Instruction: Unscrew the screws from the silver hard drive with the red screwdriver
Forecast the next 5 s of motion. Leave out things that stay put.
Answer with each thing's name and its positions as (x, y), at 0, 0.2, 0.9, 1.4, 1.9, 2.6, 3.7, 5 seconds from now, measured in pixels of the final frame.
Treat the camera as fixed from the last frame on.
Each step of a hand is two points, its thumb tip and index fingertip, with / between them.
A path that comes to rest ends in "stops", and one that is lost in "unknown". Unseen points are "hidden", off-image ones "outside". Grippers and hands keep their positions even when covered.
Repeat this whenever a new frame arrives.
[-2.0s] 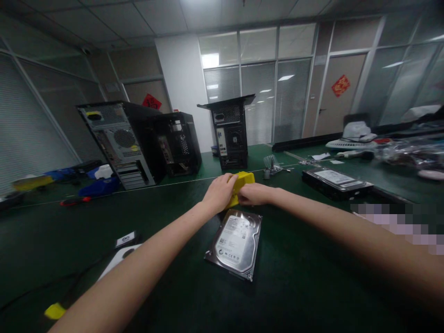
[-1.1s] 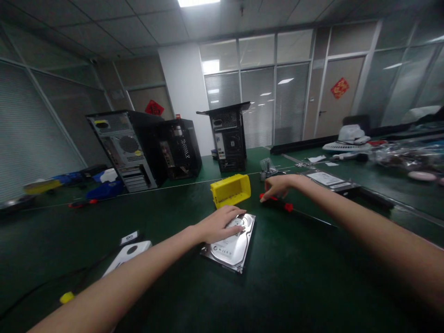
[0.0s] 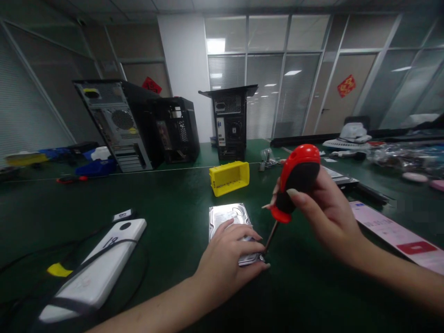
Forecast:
red and black screwdriver: (289, 196) (298, 193) (300, 200) (305, 200) (282, 193) (275, 187) (264, 185) (314, 166)
left hand: (266, 269)/(268, 256) (265, 268)/(268, 256) (265, 266)/(268, 256) (264, 265)/(268, 256) (266, 265)/(268, 256) (267, 259)/(269, 245) stops
right hand: (290, 193)/(285, 179) (304, 189)/(296, 175) (304, 199)/(299, 181) (307, 198)/(302, 181) (284, 195)/(280, 153) (278, 164)/(263, 168) (277, 144)/(252, 174) (371, 99)/(301, 148)

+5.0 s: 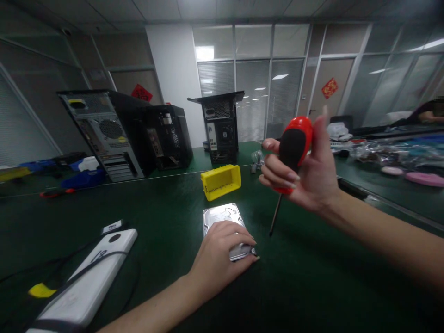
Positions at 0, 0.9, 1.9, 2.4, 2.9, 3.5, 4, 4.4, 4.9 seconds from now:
red and black screwdriver: (289, 168) (264, 188) (254, 194) (255, 192) (265, 214) (260, 224) (257, 226) stops
left hand: (255, 258)/(259, 247) (256, 260)/(257, 244) (256, 260)/(257, 245) (256, 260)/(257, 245) (254, 261)/(256, 238) (253, 260)/(257, 233) (254, 260)/(257, 235) stops
right hand: (329, 108)/(276, 152) (285, 145)/(261, 186) (252, 187)/(246, 166) (255, 177)/(240, 168) (255, 218)/(246, 214) (257, 224)/(264, 225) (261, 253)/(253, 257) (261, 253)/(255, 259) (258, 252)/(253, 259)

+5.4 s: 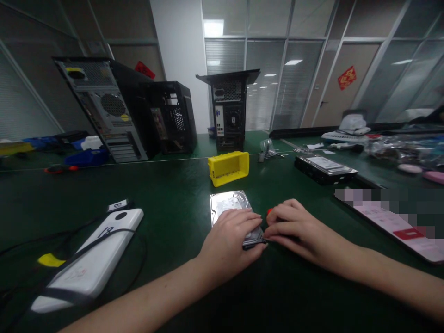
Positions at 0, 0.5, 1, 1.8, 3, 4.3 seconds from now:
right hand: (273, 239)/(266, 242) (276, 243)/(266, 245) (276, 246)/(266, 246) (276, 247)/(264, 246) (278, 226)/(262, 219) (269, 200)/(278, 191)

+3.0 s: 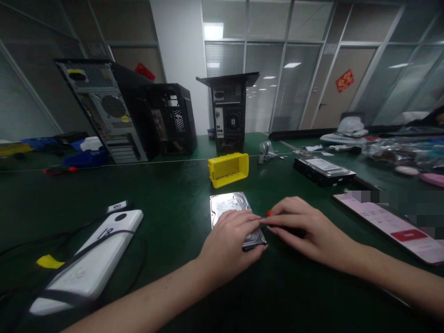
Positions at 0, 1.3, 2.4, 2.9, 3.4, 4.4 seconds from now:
red and black screwdriver: (271, 214) (271, 214) (299, 174) (295, 175) (291, 175) (284, 176)
left hand: (265, 248)/(268, 225) (267, 250)/(270, 227) (265, 249)/(269, 237) stops
right hand: (279, 228)/(262, 221) (269, 202)/(279, 194) (304, 159)/(304, 127) (298, 159)/(300, 130) (287, 164)/(292, 130) (278, 153)/(274, 135)

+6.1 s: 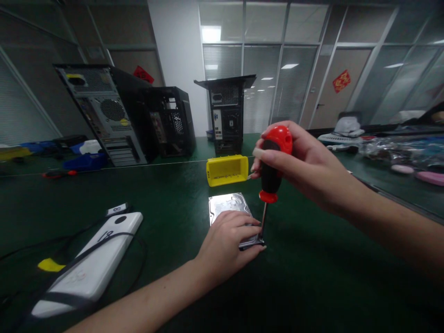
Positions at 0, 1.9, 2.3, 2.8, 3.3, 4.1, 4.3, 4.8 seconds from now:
red and black screwdriver: (271, 176) (297, 230) (332, 226) (274, 154) (257, 163) stops
silver hard drive: (233, 219) (254, 247) (263, 257) (277, 257) stops
left hand: (262, 247)/(266, 231) (212, 239)/(223, 201) (224, 242)/(228, 202) (239, 258)/(239, 217) (237, 258)/(247, 232) stops
right hand: (264, 154)/(258, 139) (304, 250)/(272, 228) (329, 254)/(295, 229) (271, 123)/(272, 120) (250, 138)/(253, 131) (254, 135)/(255, 131) (254, 136)/(254, 131) (250, 141)/(251, 131)

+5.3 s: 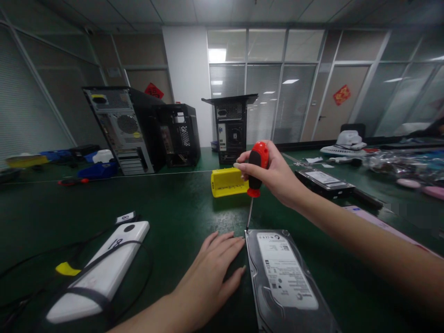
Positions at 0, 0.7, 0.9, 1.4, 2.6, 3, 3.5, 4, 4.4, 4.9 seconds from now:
red and black screwdriver: (256, 179) (250, 179) (253, 180) (245, 174) (237, 167) (238, 163) (242, 165) (246, 165) stops
silver hard drive: (281, 273) (281, 273) (282, 271) (278, 261) (270, 242) (267, 233) stops
left hand: (240, 271)/(250, 243) (263, 329)/(300, 313) (272, 329)/(298, 312) outside/(295, 289) (273, 295)/(285, 263) (266, 277)/(282, 249) (268, 277)/(266, 234) (270, 272)/(259, 229) (266, 279)/(244, 215) (263, 246)/(257, 224)
right hand: (242, 166)/(250, 153) (244, 153)/(246, 147) (244, 151)/(247, 150) (237, 142)/(238, 150) (233, 137)/(230, 150) (236, 136)/(229, 144) (240, 144)/(235, 137) (241, 146)/(235, 137) (241, 143)/(244, 136) (243, 139)/(241, 140)

